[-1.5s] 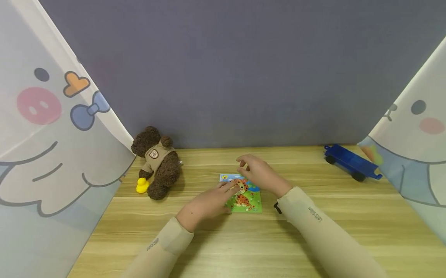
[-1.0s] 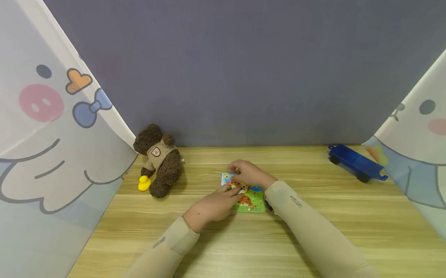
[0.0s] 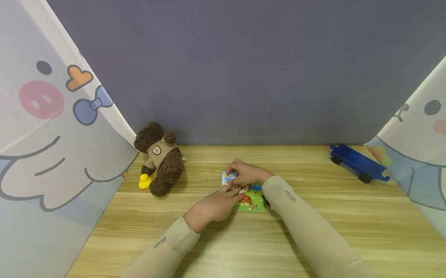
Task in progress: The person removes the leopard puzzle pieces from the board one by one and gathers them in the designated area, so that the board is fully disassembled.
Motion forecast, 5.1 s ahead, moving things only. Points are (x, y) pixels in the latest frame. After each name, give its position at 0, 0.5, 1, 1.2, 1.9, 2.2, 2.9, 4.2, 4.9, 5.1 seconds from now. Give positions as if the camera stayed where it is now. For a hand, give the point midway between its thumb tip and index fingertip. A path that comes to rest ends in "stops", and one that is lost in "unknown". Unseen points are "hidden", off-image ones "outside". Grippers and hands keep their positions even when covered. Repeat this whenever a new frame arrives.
puzzle corner piece with yellow sun: (231, 177) (230, 176) (233, 174) (235, 167) (275, 175) (276, 178) stops
right hand: (226, 182) (226, 180) (230, 173) (237, 164) (274, 172) (275, 174) (274, 172) (241, 170) (236, 181) (236, 182)

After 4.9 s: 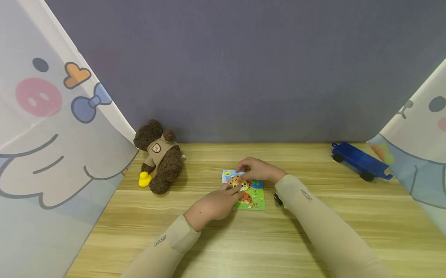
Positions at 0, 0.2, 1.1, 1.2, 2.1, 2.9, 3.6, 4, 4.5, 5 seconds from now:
puzzle piece with leopard forehead: (241, 176) (241, 176) (241, 175) (241, 175) (242, 176) (255, 158) (288, 172) (289, 177) stops
right hand: (236, 179) (236, 180) (235, 180) (235, 180) (237, 175) (253, 155) (287, 169) (289, 176) (289, 176) (287, 169)

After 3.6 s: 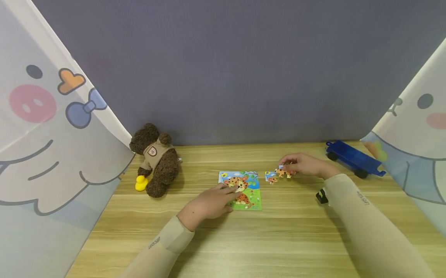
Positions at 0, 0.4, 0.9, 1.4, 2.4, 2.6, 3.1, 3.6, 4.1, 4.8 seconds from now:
left hand: (237, 206) (237, 205) (237, 205) (237, 205) (240, 205) (243, 206) (246, 207) unknown
right hand: (282, 168) (285, 175) (285, 176) (282, 168) (252, 172) (249, 176) (248, 182) stops

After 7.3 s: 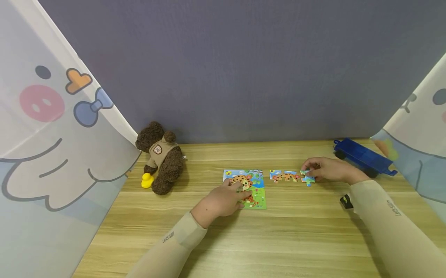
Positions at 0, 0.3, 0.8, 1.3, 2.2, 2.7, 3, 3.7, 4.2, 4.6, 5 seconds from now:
left hand: (249, 203) (249, 203) (249, 203) (248, 195) (229, 190) stops
right hand: (307, 174) (307, 175) (306, 173) (271, 164) (230, 187) (229, 189) (229, 190) (228, 189) stops

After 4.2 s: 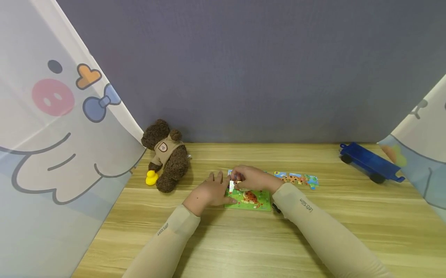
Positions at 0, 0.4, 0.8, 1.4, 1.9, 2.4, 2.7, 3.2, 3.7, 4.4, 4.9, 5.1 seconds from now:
puzzle edge piece with leopard cheek: (235, 186) (236, 185) (236, 185) (236, 184) (239, 175) (267, 167) (278, 177) (283, 188) stops
right hand: (233, 187) (233, 187) (233, 186) (233, 184) (238, 171) (266, 165) (278, 174) (282, 187) (282, 183) (262, 173) (245, 178) (243, 183)

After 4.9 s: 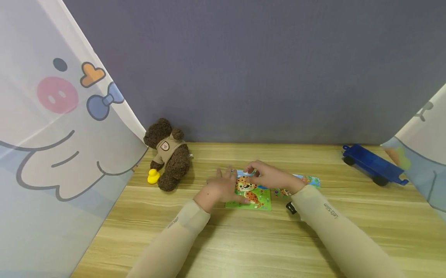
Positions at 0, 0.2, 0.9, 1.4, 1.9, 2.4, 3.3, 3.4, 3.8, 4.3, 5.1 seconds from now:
puzzle piece with leopard face: (248, 188) (248, 188) (247, 186) (246, 186) (247, 185) (246, 184) (250, 179) (255, 174) (273, 170) (293, 176) (298, 192)
right hand: (246, 178) (244, 183) (244, 190) (245, 189) (246, 190) (246, 186) (251, 177) (254, 174) (273, 169) (293, 174) (299, 189)

